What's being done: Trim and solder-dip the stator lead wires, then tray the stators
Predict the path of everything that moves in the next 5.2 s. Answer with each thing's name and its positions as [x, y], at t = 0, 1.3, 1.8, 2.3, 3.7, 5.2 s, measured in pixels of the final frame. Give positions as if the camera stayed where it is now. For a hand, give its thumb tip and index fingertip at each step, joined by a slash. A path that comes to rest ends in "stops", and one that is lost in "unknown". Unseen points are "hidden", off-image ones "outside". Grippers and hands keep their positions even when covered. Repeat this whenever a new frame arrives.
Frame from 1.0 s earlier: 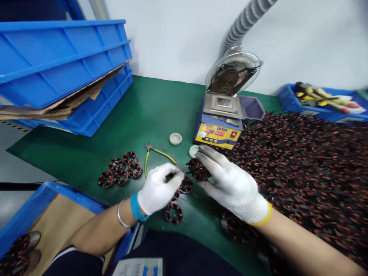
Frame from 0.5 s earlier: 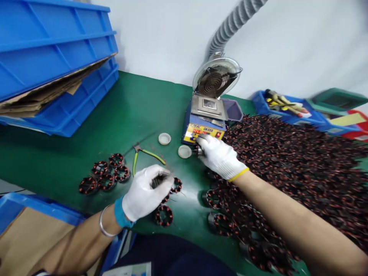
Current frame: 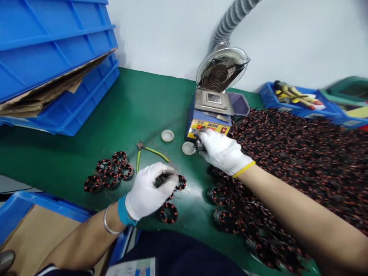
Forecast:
copper-wound stator: hidden hidden [232, 78] [200, 168] hidden [189, 180]
copper-wound stator: hidden hidden hidden hidden [165, 163] [158, 193]
left hand: [173, 175]/[174, 178] [167, 170]/[171, 172] [167, 170]/[171, 171] [169, 173]/[172, 176] [156, 168]/[169, 152] unknown

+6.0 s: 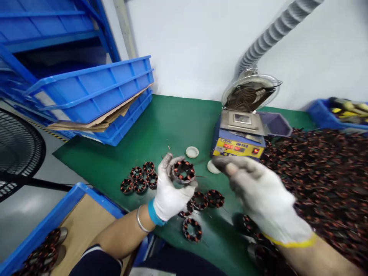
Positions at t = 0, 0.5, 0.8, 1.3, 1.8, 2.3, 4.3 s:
copper-wound stator: [183, 172] [197, 188] [220, 178] [227, 176] [230, 167] [232, 164] hidden
left hand: [195, 183]/[171, 157] [190, 182]/[193, 160] [194, 189]/[187, 200] [192, 170]/[183, 180] [188, 164]/[184, 175] stops
right hand: [213, 170]/[211, 162] [209, 190]/[196, 171] [231, 185]/[213, 165] [233, 182]/[224, 163] [231, 173]/[228, 160] [229, 168]/[225, 158] unknown

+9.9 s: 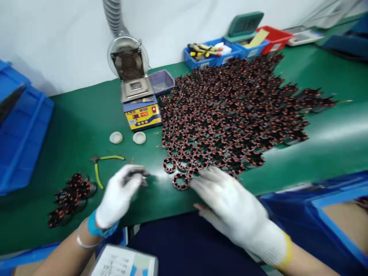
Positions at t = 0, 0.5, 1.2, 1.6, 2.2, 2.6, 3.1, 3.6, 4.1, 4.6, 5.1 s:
copper-wound stator: [181, 181] [151, 188] [134, 178] [132, 208] [124, 190] [141, 184] [153, 190] [155, 181] [157, 144] [143, 135] [142, 134]
right hand: [205, 196]/[196, 181] [158, 194]/[146, 180] [143, 180]/[138, 181] [127, 195]/[125, 200] [149, 177]/[152, 182] [138, 196]/[140, 169] [161, 189]/[148, 177] [160, 182]/[150, 171] [159, 152]/[159, 134] [144, 140]/[149, 134] [142, 138]/[147, 131]

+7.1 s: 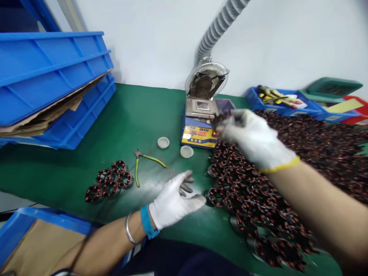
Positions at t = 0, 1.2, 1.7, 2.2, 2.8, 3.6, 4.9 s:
copper-wound stator: [221, 123] [188, 189] stops
copper-wound stator: [216, 197] [204, 201] [181, 184] [185, 196] [185, 182] [201, 195] [204, 191]
left hand: [206, 202]/[192, 174] [185, 168]/[186, 174] [178, 166]/[187, 185] [183, 175]/[181, 183] [194, 191]/[184, 172] [183, 186]/[183, 188] [193, 191]/[184, 201]
right hand: [212, 129]/[220, 117] [214, 206]/[205, 184] [199, 184]/[191, 181] [195, 188]/[194, 192] [245, 184]/[236, 185] [209, 201]/[201, 180] [206, 196]/[202, 178]

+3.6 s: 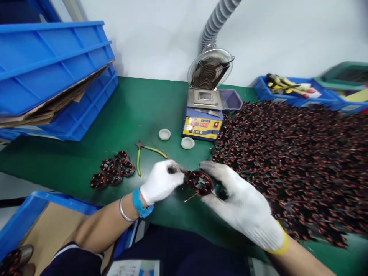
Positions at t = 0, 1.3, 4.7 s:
copper-wound stator: [200, 182] [202, 178] [217, 130]
left hand: [182, 173]/[182, 175] [190, 176]/[182, 186] [191, 178]/[192, 176]
right hand: [207, 187]/[199, 167] [204, 182]/[201, 166] [213, 133]/[215, 116]

